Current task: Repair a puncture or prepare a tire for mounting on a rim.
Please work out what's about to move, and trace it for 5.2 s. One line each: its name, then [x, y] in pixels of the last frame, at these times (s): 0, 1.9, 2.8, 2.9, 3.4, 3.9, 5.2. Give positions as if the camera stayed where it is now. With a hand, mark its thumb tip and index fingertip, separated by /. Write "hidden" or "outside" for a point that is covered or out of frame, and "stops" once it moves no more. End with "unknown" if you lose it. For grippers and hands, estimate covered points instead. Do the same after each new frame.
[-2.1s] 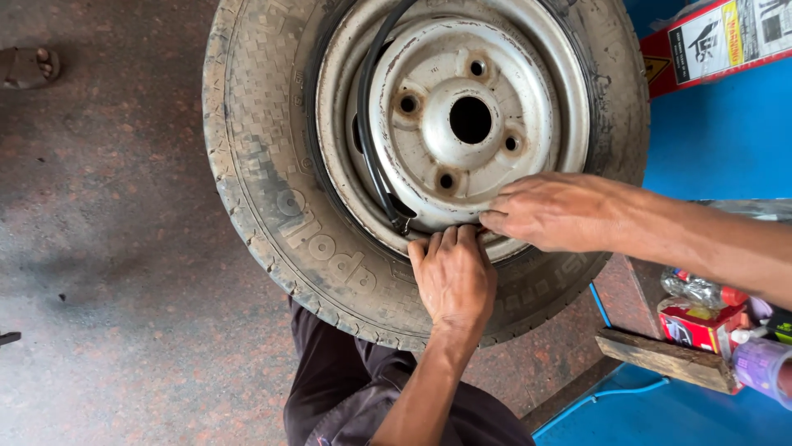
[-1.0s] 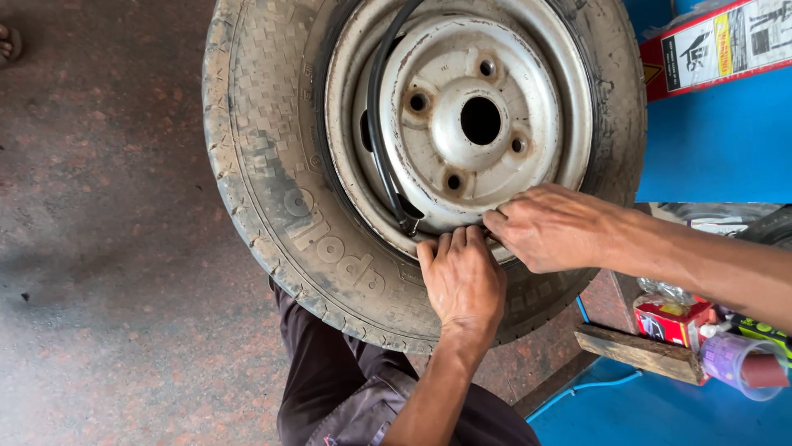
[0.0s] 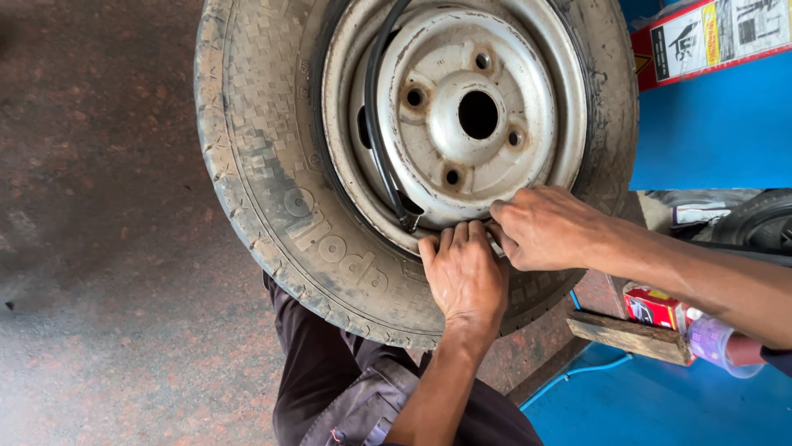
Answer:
tire inflator gauge with black hose: [371, 102] [371, 102] [432, 149] [431, 151] [487, 72] outside outside
left hand: [488, 246]/[483, 239] [518, 340]/[508, 314] [514, 96]/[480, 83] [509, 96]/[473, 89] outside outside outside
right hand: [505, 233]/[517, 226] outside [517, 436]/[551, 405] [483, 416]/[516, 396] [704, 134]/[743, 116] outside outside

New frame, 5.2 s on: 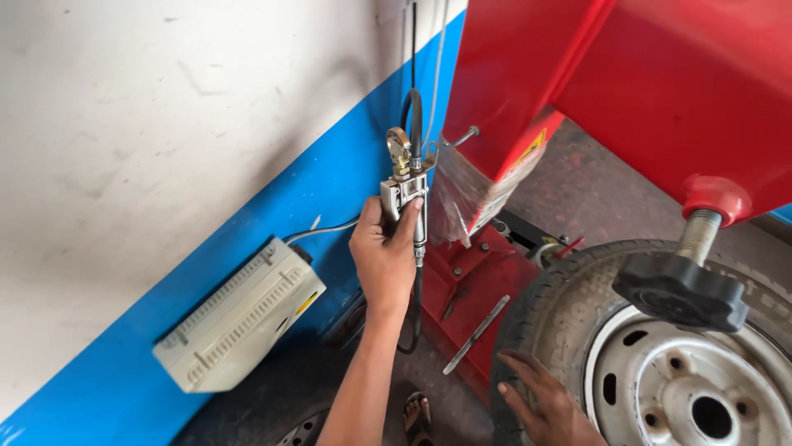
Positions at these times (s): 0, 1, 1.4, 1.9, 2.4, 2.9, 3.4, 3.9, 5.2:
dusty Apollo tire on silver steel rim: [674, 378] [674, 378] [674, 378] [674, 378] [647, 394] [645, 397] [621, 419] [646, 434] [665, 424]
tire inflator gauge with black hose: [405, 188] [413, 184] [472, 291] [472, 291] [472, 291] [472, 291] [472, 291] [472, 291] hidden
left hand: [416, 199]/[407, 213] [425, 193]/[418, 205] [423, 263]/[409, 250] outside [687, 433]/[654, 394] [662, 435]/[625, 411] outside/[641, 412] outside/[674, 426] outside/[687, 416]
right hand: [504, 389]/[503, 356] [508, 409]/[510, 376] [547, 440]/[554, 406] outside outside outside outside/[784, 425] outside outside

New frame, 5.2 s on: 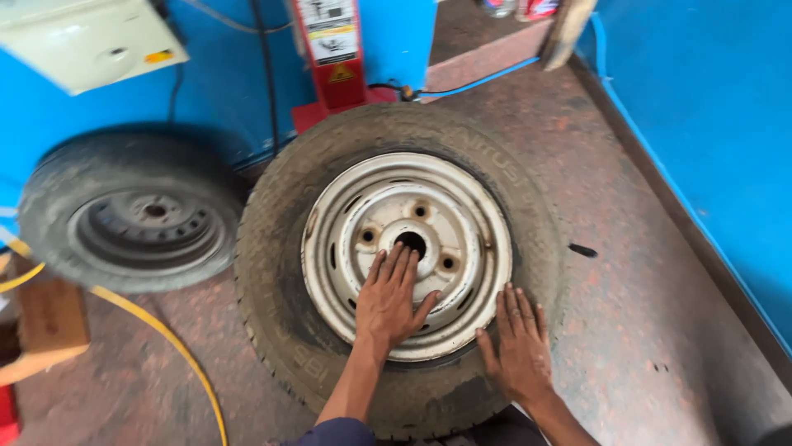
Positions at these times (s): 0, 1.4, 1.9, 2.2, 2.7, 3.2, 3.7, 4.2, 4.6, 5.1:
dusty Apollo tire on silver steel rim: [402, 263] [401, 236] [409, 270] [353, 362] outside [254, 339] [273, 280] [281, 296] [282, 312] [315, 337]
left hand: [435, 290]/[410, 248] [408, 223]/[406, 238] [435, 291]/[421, 310] [333, 382]/[330, 378] outside [242, 331]/[246, 295] [285, 273]/[309, 284] [308, 280]/[312, 309] [311, 297]/[315, 324] [299, 365]/[309, 386]

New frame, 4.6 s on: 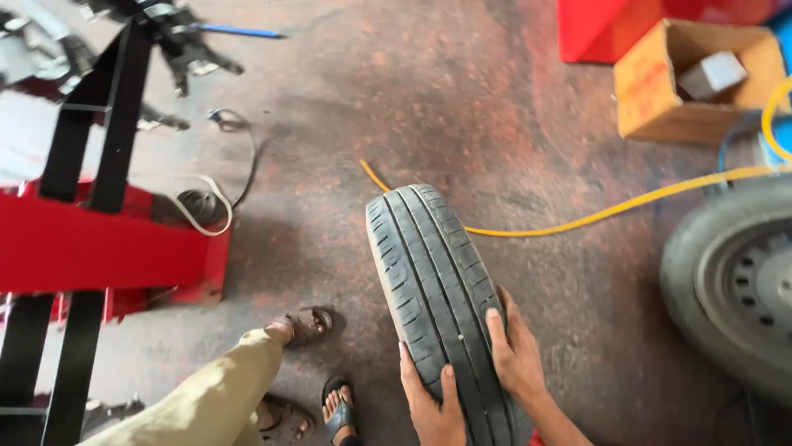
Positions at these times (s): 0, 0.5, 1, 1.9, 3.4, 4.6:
dusty Apollo tire on silver steel rim: [443, 310] [379, 334] [336, 305] [320, 251] [271, 215] [297, 214]
left hand: [443, 367]/[396, 346] [353, 299]/[314, 291] [358, 391]/[305, 368] [340, 302]/[297, 292] [261, 265]/[235, 260] [293, 215]/[252, 187]
right hand: [492, 316]/[501, 291] outside/[451, 396] [339, 252]/[380, 220] [343, 236]/[379, 207] [301, 209]/[326, 194] [313, 166]/[317, 159]

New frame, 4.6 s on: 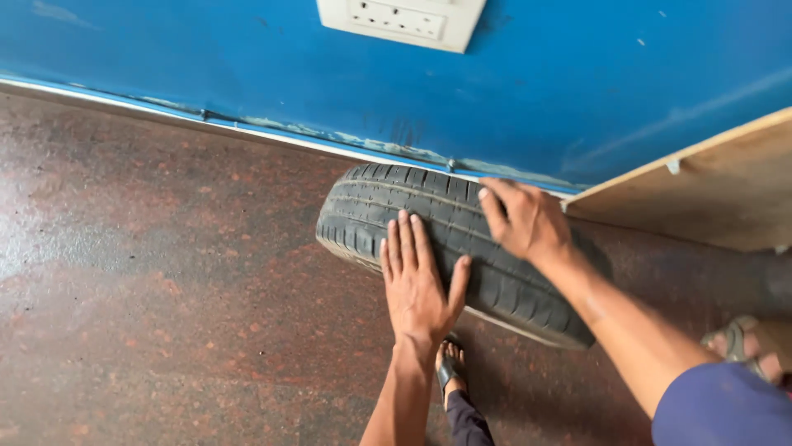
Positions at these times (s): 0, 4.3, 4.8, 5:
right hand: [486, 192]/[482, 181] outside outside outside

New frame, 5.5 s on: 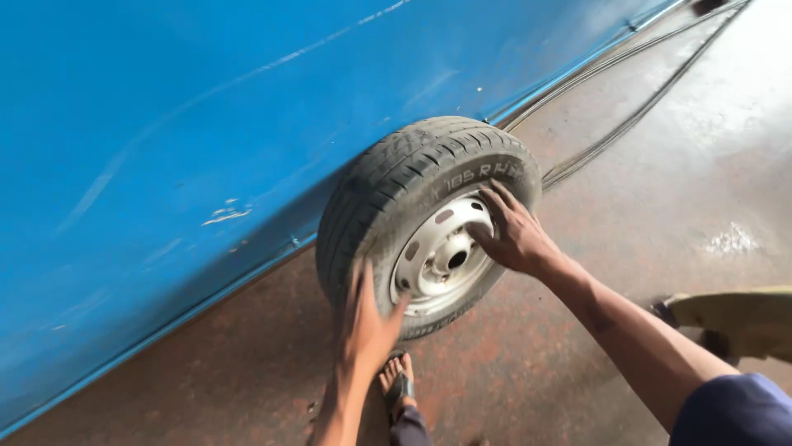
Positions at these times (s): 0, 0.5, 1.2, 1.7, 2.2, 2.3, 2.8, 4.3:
worn gray tire on white steel rim: [429, 229] [424, 174] [440, 234] [377, 336] outside outside outside outside
left hand: [404, 302]/[364, 267] [419, 169]/[366, 135] [469, 321]/[418, 323] unknown
right hand: [468, 234]/[481, 193] [425, 137]/[444, 94] [495, 140]/[476, 129] [394, 394]/[375, 349] outside outside outside outside

